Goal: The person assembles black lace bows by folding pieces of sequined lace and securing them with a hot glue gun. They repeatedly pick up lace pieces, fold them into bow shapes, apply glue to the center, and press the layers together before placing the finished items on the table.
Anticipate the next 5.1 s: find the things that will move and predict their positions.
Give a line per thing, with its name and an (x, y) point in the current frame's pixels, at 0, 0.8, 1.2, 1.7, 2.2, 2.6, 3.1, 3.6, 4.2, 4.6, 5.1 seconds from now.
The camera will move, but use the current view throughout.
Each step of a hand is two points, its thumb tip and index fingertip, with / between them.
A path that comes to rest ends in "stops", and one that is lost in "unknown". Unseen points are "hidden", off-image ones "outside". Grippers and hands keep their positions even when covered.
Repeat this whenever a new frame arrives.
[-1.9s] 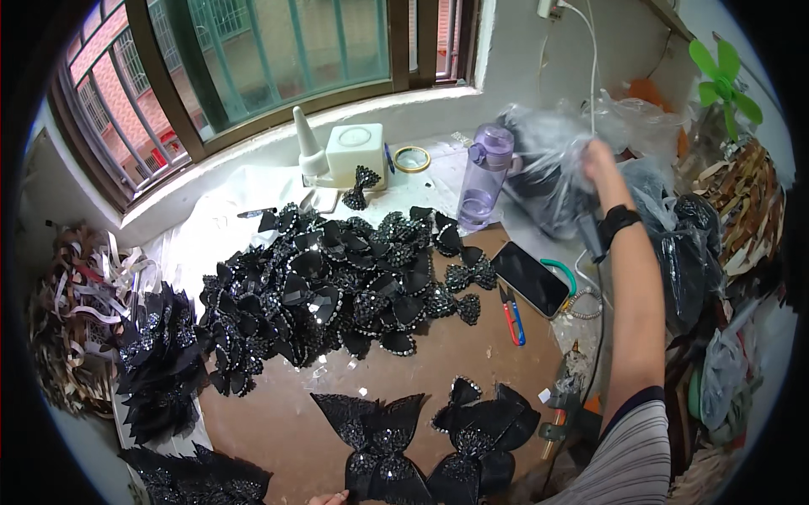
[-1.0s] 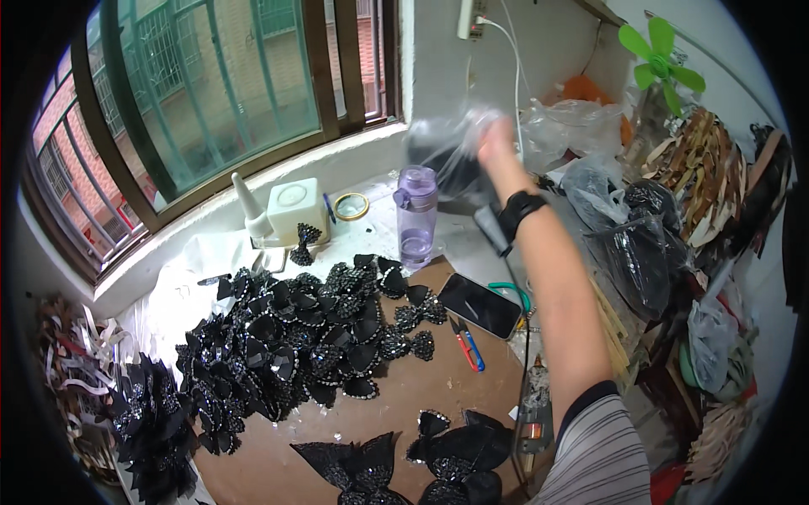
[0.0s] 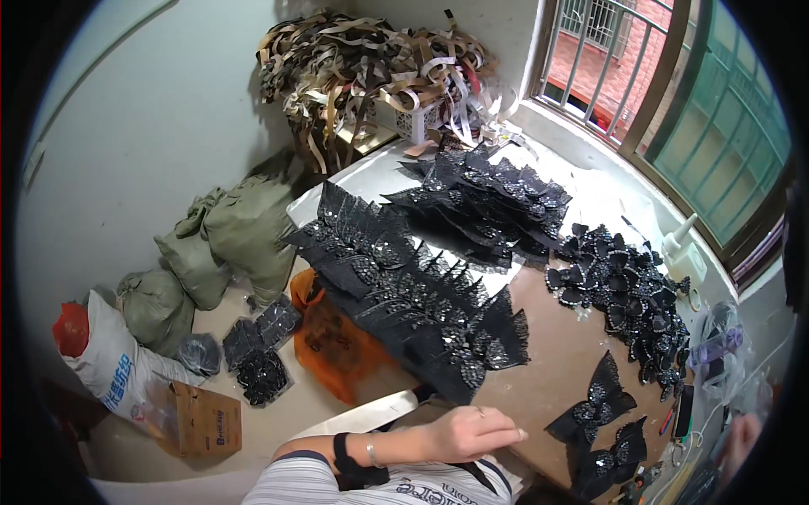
bunch of black lace bows: (487, 347) (487, 347) (487, 347) (486, 360) (500, 368) (455, 362) (479, 357) (523, 384) (563, 397) (495, 379) (493, 378)
black lace bow: hidden hidden hidden hidden hidden (357, 260) (364, 265) (488, 350) (496, 337) stops
black lace bow: hidden hidden hidden hidden hidden hidden hidden (444, 326) (444, 326) (446, 339) (467, 362)
left hand: (501, 439)/(520, 428) (452, 342)/(452, 325) (436, 325)/(428, 308) (470, 381)/(469, 353) (483, 396)/(481, 349) (363, 274)/(351, 257) (367, 292)/(361, 271) (490, 397)/(495, 384) (452, 357)/(447, 328) (446, 369)/(435, 339) (456, 386)/(457, 357)

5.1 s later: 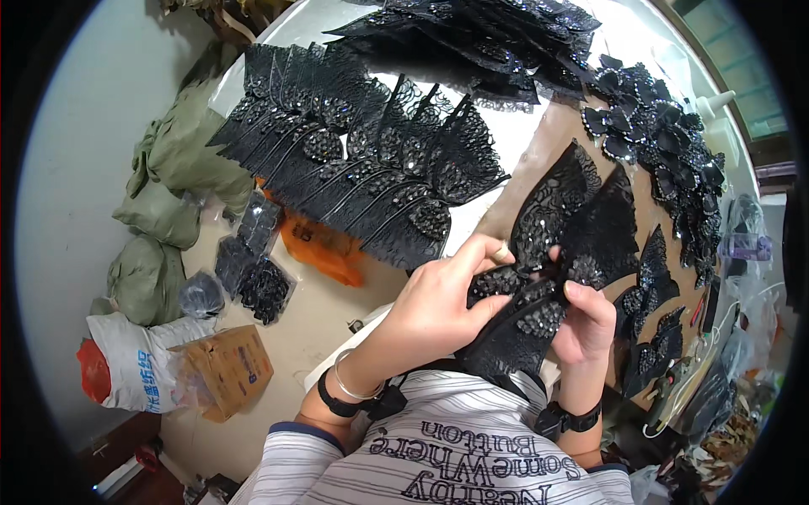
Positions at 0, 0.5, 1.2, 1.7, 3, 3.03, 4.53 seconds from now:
bunch of black lace bows: (562, 293) (649, 314) (581, 305) (559, 296) (600, 310) (599, 307) (555, 289)
black lace bow: (521, 265) (572, 226) (566, 241) stops
black lace bow: (445, 202) (445, 202) (455, 219) (519, 275) hidden hidden hidden
left hand: (504, 298)/(501, 253) (556, 269)/(551, 222) (452, 252)/(433, 217) (505, 307)/(492, 250) (545, 358)/(568, 325) (540, 365)/(557, 324) (491, 271)/(482, 225)
right hand: (571, 293)/(556, 252) (661, 320)/(653, 280) (592, 308)/(572, 263) (565, 289)/(547, 252) (615, 298)/(592, 291) (616, 298)/(593, 283) (561, 295)/(550, 240)

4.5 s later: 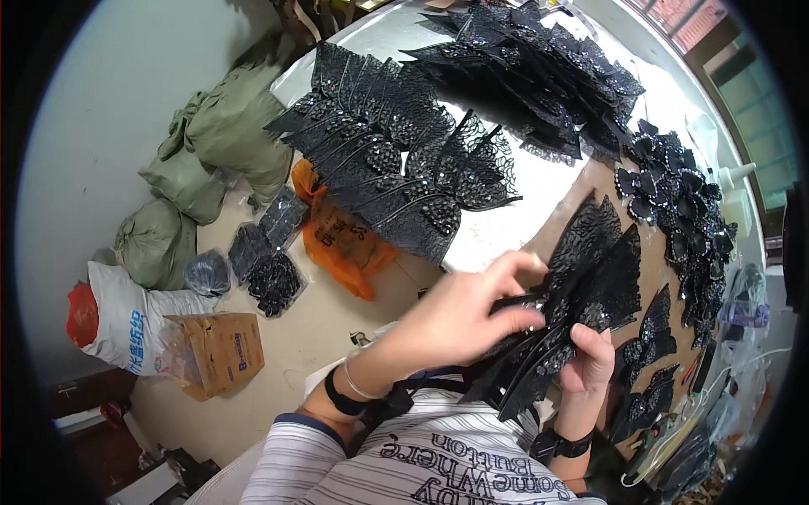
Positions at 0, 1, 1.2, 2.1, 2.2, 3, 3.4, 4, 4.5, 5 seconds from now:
bunch of black lace bows: (571, 326) (540, 312) (542, 312) (589, 83) (596, 90) hidden hidden hidden hidden hidden
bunch of black lace bows: hidden hidden (369, 148) (446, 235) (433, 225) (626, 288) (603, 305) (587, 303) (582, 306) (569, 307)
black lace bow: hidden hidden hidden hidden hidden (372, 136) (419, 160) (466, 204) (517, 230) (560, 38)
left hand: (522, 299)/(520, 258) (421, 199)/(411, 172) (386, 164)/(373, 138) (446, 271)/(432, 240) (441, 259)/(424, 228) (377, 155)/(363, 133) (423, 191)/(410, 152) (440, 227)/(424, 207) (499, 251)/(493, 223) (582, 54)/(548, 39)
right hand: (577, 331)/(574, 282) (555, 310)/(533, 263) (561, 315)/(537, 266) (618, 56)/(612, 60) (618, 63)/(616, 70) (638, 272)/(633, 267) (615, 287)/(595, 286) (577, 288)/(566, 281) (588, 300)/(572, 289) (608, 299)/(591, 288)

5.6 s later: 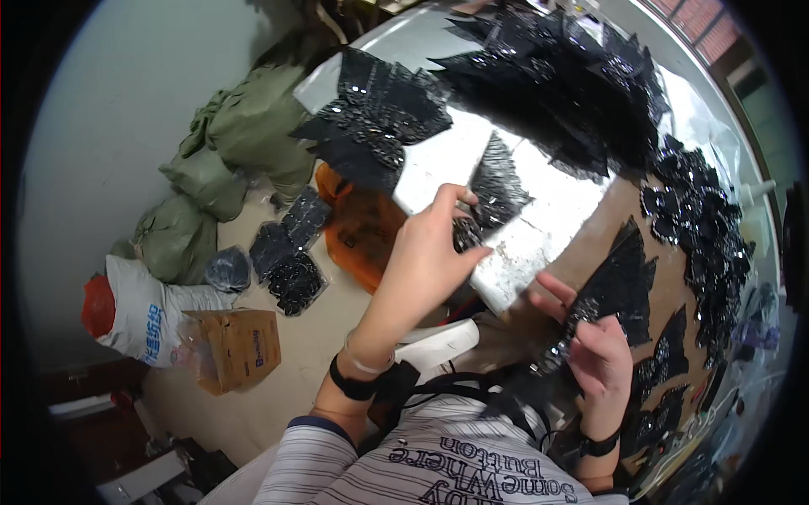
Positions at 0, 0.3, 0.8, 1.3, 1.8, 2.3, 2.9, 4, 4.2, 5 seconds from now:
bunch of black lace bows: (571, 331) (573, 318) (578, 320) (597, 324) (569, 323) (548, 324) (604, 334) (626, 351) (630, 355) (617, 337)
black lace bow: (478, 217) (549, 290) (540, 309) hidden hidden hidden hidden hidden hidden hidden
black lace bow: hidden (380, 132) (380, 132) (380, 132) (387, 141) (490, 211) (533, 242) (512, 61) hidden hidden
black lace bow: hidden hidden hidden hidden hidden (527, 247) (561, 273) (561, 273) (561, 273) (562, 49)
left hand: (487, 253)/(469, 204) (531, 331)/(543, 248) (537, 338)/(560, 273) (367, 128)/(348, 108) (400, 182)/(375, 146) (494, 255)/(495, 222) (539, 262)/(545, 245) (524, 43)/(501, 35) (570, 145)/(548, 129) (578, 68)/(558, 45)
right hand: (586, 320)/(563, 286) (590, 306)/(567, 289) (574, 285)/(549, 270) (615, 296)/(596, 287) (593, 306)/(574, 294) (579, 313)/(557, 283) (635, 339)/(627, 314) (647, 363)/(641, 337) (648, 367)/(643, 342) (640, 354)/(627, 316)

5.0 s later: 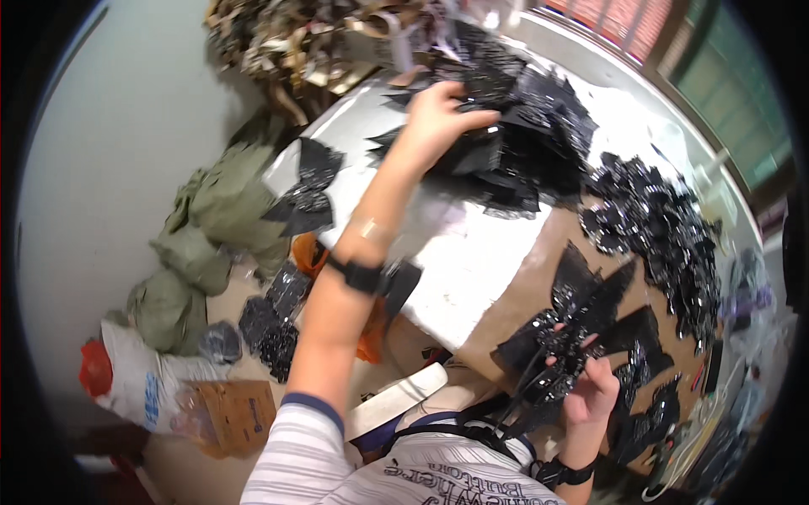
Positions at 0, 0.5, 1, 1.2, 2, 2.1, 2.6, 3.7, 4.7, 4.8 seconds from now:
bunch of black lace bows: (569, 353) (569, 349) (562, 350) (584, 358) (569, 387) (567, 391) (567, 387) (560, 391) (614, 392) (610, 388)
black lace bow: (310, 189) (311, 186) (452, 85) (423, 91) hidden hidden hidden hidden hidden hidden
black lace bow: hidden hidden (293, 185) (293, 185) (437, 297) (442, 307) (443, 300) (533, 375) (538, 359) (558, 360)
left hand: (491, 123)/(475, 105) (328, 193)/(303, 194) (474, 107)/(453, 93) (432, 92)/(414, 84) (433, 295)/(432, 277) (448, 330)/(443, 312) (431, 323)/(435, 304) (522, 373)/(540, 344) (506, 342)/(500, 316) (509, 338)/(506, 314)
right hand: (594, 363)/(576, 333) (590, 352)/(581, 328) (584, 357)/(574, 329) (605, 365)/(598, 340) (592, 387)/(584, 365) (597, 395)/(589, 374) (593, 388)/(588, 370) (567, 373)/(551, 356) (628, 392)/(616, 374) (624, 389)/(614, 372)

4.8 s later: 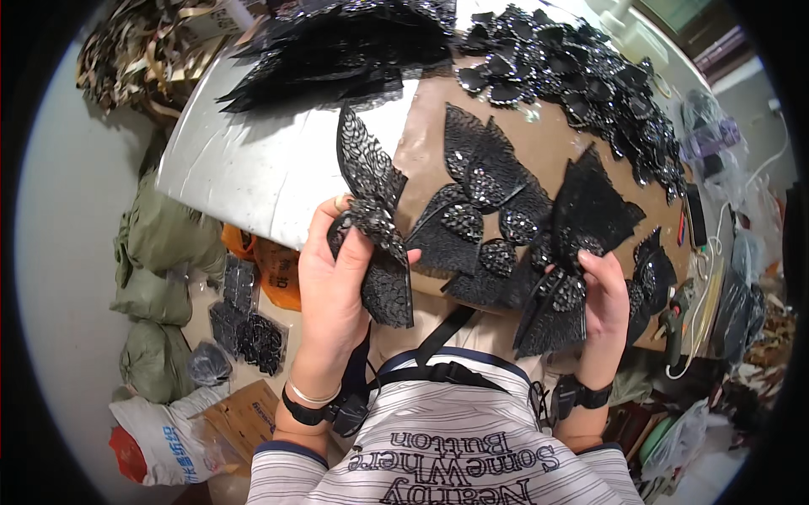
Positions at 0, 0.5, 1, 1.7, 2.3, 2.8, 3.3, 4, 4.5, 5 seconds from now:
hot glue gun: (678, 322) (678, 322) (678, 322) (678, 322) (678, 322) (667, 324) (675, 317) (670, 377) (657, 363) (655, 370)
bunch of black lace bows: (571, 259) (580, 266) (589, 206) (355, 134) stops
black lace bow: (373, 217) (376, 202) (222, 229) (326, 296) (550, 377) (615, 329) (640, 312) (662, 300) (650, 309) (651, 309)
left hand: (358, 223)/(360, 200) (363, 232)/(301, 171) (263, 252)/(211, 221) (393, 241)/(368, 227) (538, 358)/(546, 346) (567, 331)/(566, 322) (604, 316)/(601, 308) (626, 315)/(624, 298) (613, 326)/(625, 282) (614, 337)/(633, 288)
right hand: (586, 254)/(566, 237) (588, 253)/(572, 236) (588, 179)/(582, 158) (421, 228)/(408, 199) (579, 319)/(567, 311) (667, 356)/(679, 356) (669, 345)/(686, 324) (649, 423)/(656, 393) (643, 415)/(647, 391) (656, 418)/(662, 397)

